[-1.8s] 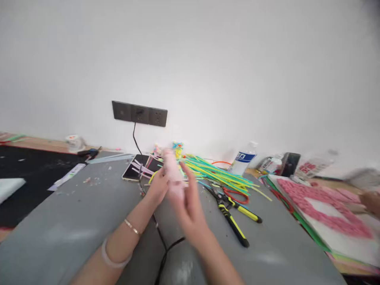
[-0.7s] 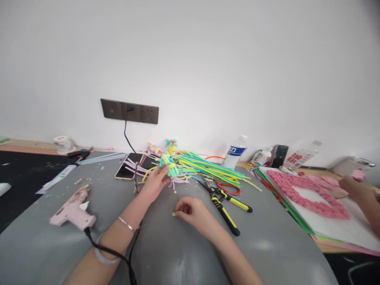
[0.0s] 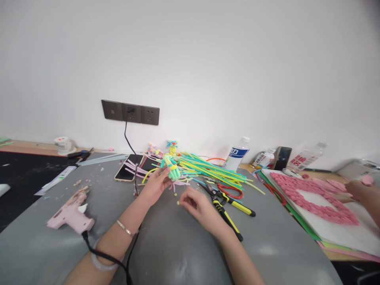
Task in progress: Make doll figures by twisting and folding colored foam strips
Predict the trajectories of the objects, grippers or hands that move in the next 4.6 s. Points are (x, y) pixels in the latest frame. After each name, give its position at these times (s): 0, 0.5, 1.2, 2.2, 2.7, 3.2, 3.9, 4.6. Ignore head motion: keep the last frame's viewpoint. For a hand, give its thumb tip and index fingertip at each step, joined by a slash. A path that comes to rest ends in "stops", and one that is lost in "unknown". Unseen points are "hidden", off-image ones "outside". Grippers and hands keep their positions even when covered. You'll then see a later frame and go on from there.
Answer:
small yellow bead: (178, 203) (181, 182) hidden hidden hidden hidden hidden hidden
small yellow bead: (176, 194) (176, 194) (176, 194) (176, 194) (176, 194) (175, 193) (182, 182) (180, 183)
right hand: (182, 201)/(181, 205) (183, 182)/(183, 187) (184, 181)/(184, 186) (184, 182)/(185, 185) (186, 181)/(186, 183) (177, 195)/(175, 195) (183, 184)/(182, 182) (184, 185)/(181, 183)

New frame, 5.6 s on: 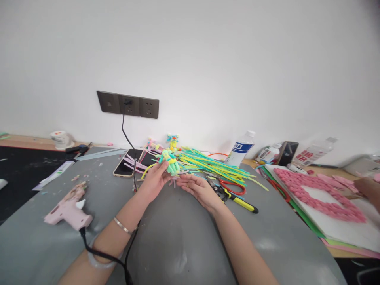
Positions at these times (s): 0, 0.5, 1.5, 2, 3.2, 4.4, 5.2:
green and yellow twisted doll: (170, 163) (171, 163) (171, 163) (174, 165) stops
small yellow bead: (178, 177) (184, 206) (188, 183) (190, 176) (189, 178) hidden hidden
left hand: (171, 161)/(171, 160) (171, 161)/(172, 161) (172, 163)/(173, 162) (178, 168)/(176, 163) (179, 171)/(176, 165) (181, 172)/(177, 167) (175, 165)/(176, 167)
right hand: (185, 181)/(180, 177) (185, 179)/(178, 176) (187, 185)/(190, 185) (191, 176)/(191, 177) (189, 177)/(194, 178) (188, 177)/(190, 181) (192, 176)/(193, 175)

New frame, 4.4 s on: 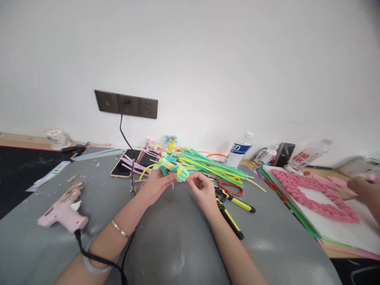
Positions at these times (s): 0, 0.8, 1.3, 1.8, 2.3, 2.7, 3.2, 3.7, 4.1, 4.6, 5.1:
left hand: (179, 174)/(175, 168) (173, 166)/(174, 167) (177, 169)/(178, 168) (179, 171)/(178, 169) (174, 167)/(174, 165) (176, 169)/(176, 166) (177, 171)/(176, 167) (177, 171)/(176, 167) (177, 171)/(176, 168) (178, 171)/(175, 165) (180, 174)/(177, 167)
right hand: (186, 178)/(188, 182) (190, 177)/(191, 176) (185, 182)/(183, 183) (186, 182)/(184, 184) (191, 177)/(190, 181) (188, 178)/(189, 183) (187, 179)/(188, 184) (188, 179)/(189, 183) (189, 178)/(190, 179) (186, 180)/(186, 170) (185, 180)/(186, 173)

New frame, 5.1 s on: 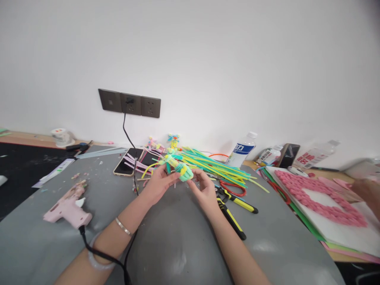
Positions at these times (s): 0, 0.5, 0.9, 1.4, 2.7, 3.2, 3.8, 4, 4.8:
right hand: (187, 180)/(188, 173) (188, 179)/(188, 173) (188, 180)/(188, 172) (193, 177)/(189, 173) (198, 173)/(197, 177) (201, 172)/(197, 172) (203, 172)/(205, 173) (204, 172)/(207, 175) (205, 170)/(209, 176)

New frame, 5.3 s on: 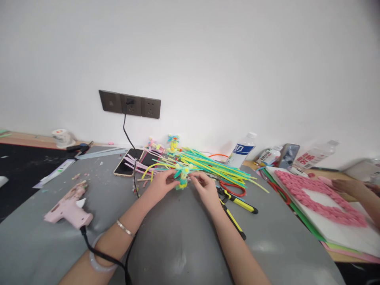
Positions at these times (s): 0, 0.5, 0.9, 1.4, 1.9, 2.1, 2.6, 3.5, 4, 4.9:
green and yellow twisted doll: (182, 176) (182, 176) (182, 176) (181, 176) (181, 177) (181, 177) (184, 182) (187, 171) stops
left hand: (181, 183)/(182, 177) (183, 179)/(182, 179) (182, 181)/(179, 179) (182, 181)/(174, 181) (182, 177)/(179, 176) (182, 175)/(178, 174) (182, 173)/(179, 171) (188, 183)/(187, 175) (186, 178)/(188, 174) (188, 183)/(189, 174)
right hand: (191, 176)/(189, 177) (186, 181)/(186, 180) (185, 180)/(185, 181) (185, 181)/(185, 181) (189, 176)/(193, 177) (188, 176)/(191, 174) (191, 174)/(191, 178) (198, 171)/(198, 172) (189, 177)/(187, 170) (191, 175)/(187, 172)

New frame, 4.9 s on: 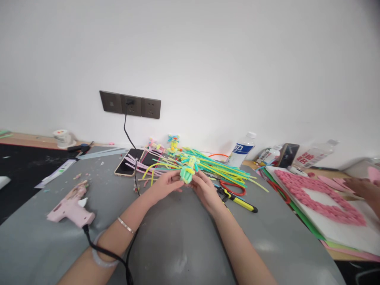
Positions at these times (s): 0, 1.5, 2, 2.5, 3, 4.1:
green and yellow twisted doll: (189, 169) (186, 173) (198, 168) (191, 167) (183, 167) (187, 166)
left hand: (188, 183)/(190, 173) (182, 176)/(179, 171) (174, 166)/(178, 170) (182, 174)/(181, 171) (185, 180)/(181, 174) (161, 167)/(160, 157)
right hand: (192, 175)/(188, 171) (190, 177)/(184, 173) (206, 171)/(194, 167) (192, 175)/(192, 167) (186, 179)/(193, 165) (187, 177)/(196, 167)

